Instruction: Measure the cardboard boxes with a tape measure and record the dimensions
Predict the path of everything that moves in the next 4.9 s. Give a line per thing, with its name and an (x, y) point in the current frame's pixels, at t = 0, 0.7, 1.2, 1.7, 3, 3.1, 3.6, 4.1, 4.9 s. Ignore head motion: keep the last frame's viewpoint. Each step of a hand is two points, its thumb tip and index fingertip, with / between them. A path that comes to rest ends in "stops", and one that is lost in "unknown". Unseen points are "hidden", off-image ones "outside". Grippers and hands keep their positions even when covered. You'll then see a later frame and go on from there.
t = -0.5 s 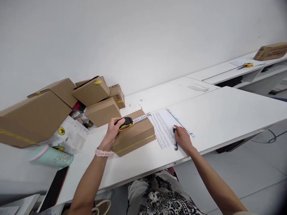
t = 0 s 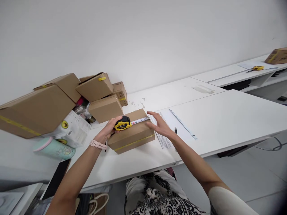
yellow and black tape measure: (122, 124) (92, 139) (90, 142) (91, 142) (91, 140) (91, 140) (92, 140) (110, 164) (151, 169)
left hand: (123, 116)/(124, 120) (89, 132)/(94, 136) (86, 135)/(91, 138) (86, 137)/(91, 139) (87, 134)/(91, 137) (87, 134)/(91, 137) (87, 134)/(91, 137) (98, 156)/(109, 147) (140, 166)/(147, 156)
right hand: (148, 123)/(147, 112) (138, 129)/(138, 112) (144, 114)/(142, 107) (144, 121)/(145, 108) (146, 119)/(143, 116) (146, 119)/(143, 116) (147, 119)/(144, 116) (148, 105)/(146, 104) (129, 115)/(130, 116)

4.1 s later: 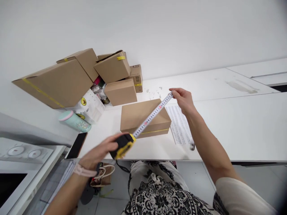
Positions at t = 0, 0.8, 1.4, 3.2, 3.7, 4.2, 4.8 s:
yellow and black tape measure: (122, 146) (165, 161) (155, 166) (150, 164) (155, 172) (158, 174) (155, 166)
left hand: (116, 138)/(124, 130) (159, 158)/(164, 148) (150, 161)/(157, 150) (138, 157)/(155, 149) (146, 167)/(159, 156) (148, 170)/(159, 154) (153, 179)/(152, 140)
right hand: (172, 93)/(169, 93) (145, 102)/(146, 103) (146, 102)/(146, 103) (154, 92)/(150, 93) (147, 100)/(147, 102) (146, 101)/(147, 102) (147, 117)/(147, 120)

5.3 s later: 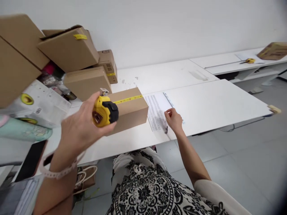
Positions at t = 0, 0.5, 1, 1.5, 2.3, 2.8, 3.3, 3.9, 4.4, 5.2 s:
yellow and black tape measure: (105, 111) (104, 102) (104, 105) stops
black and white pen: (167, 127) (174, 113) (183, 114) (180, 114) (178, 115) (178, 115) (179, 115) (179, 115) stops
left hand: (113, 122)/(100, 94) (116, 102)/(106, 93) (171, 146)/(168, 128) (167, 139)/(169, 128) stops
right hand: (165, 112)/(165, 113) (171, 113)/(168, 112) (172, 114)/(168, 115) (166, 117)/(170, 120) (166, 118)/(170, 122) stops

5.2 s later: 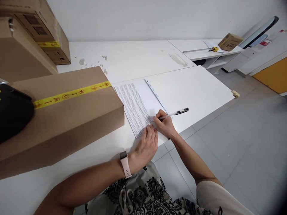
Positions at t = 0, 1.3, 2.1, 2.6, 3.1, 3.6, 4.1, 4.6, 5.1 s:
yellow and black tape measure: (13, 112) (13, 112) (13, 112) (13, 112) (4, 109) (36, 117) (91, 182) (12, 205) outside
cardboard box with yellow tape stripe: (65, 117) (65, 117) (65, 117) (65, 117) (65, 117) (65, 117) (65, 117) (65, 117) (67, 140)
black and white pen: (173, 114) (173, 114) (173, 114) (170, 120) (155, 127) (149, 143) stops
right hand: (153, 118)/(158, 120) (153, 118)/(159, 121) (154, 118)/(159, 120) (155, 113)/(156, 112) (156, 116)/(147, 108) (157, 113)/(153, 107) (117, 168)/(117, 157) (126, 125)/(123, 123) (134, 114)/(134, 114)

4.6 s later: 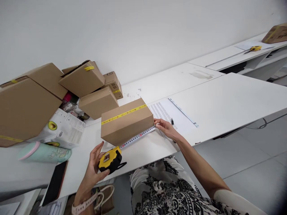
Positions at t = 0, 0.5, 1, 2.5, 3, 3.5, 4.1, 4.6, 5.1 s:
yellow and black tape measure: (110, 160) (97, 149) (104, 136) (89, 138) (87, 138) (91, 157) (158, 167) (161, 171) (140, 182)
cardboard box with yellow tape stripe: (127, 122) (132, 130) (133, 126) stops
left hand: (110, 168)/(102, 145) (92, 147)/(97, 134) (99, 129)/(101, 126) (79, 134)/(86, 131) (79, 132)/(87, 131) (79, 158)/(94, 145) (147, 182)/(150, 154) (150, 185)/(151, 153) (132, 213)/(129, 155)
right hand: (157, 125)/(155, 126) (160, 118)/(161, 119) (156, 110)/(158, 115) (146, 110)/(143, 109) (149, 110)/(144, 107) (147, 104)/(148, 105) (126, 108)/(129, 109) (127, 108)/(130, 109) (140, 88)/(138, 92)

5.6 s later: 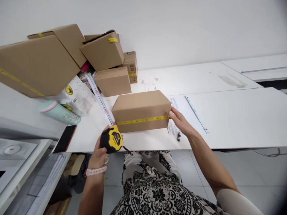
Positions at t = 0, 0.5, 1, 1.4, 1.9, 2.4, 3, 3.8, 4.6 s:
yellow and black tape measure: (112, 139) (127, 156) (151, 165) (160, 172) (162, 172) (153, 159) (134, 103) (142, 101) (142, 101)
black and white pen: (179, 136) (179, 136) (179, 136) (179, 136) (179, 136) (179, 136) (181, 131) (201, 126) (207, 123)
left hand: (106, 146)/(109, 127) (108, 163)/(129, 132) (143, 171)/(156, 145) (157, 184)/(162, 148) (160, 184)/(162, 147) (154, 186)/(147, 130) (140, 106)/(132, 91) (187, 152)/(194, 135) (186, 145)/(191, 136)
right hand: (170, 110)/(163, 103) (159, 92)/(158, 84) (141, 87)/(142, 92) (140, 92)/(142, 93) (139, 92)/(144, 93) (152, 105)/(149, 106) (179, 124)/(181, 124) (192, 120)/(187, 118) (188, 123)/(192, 126)

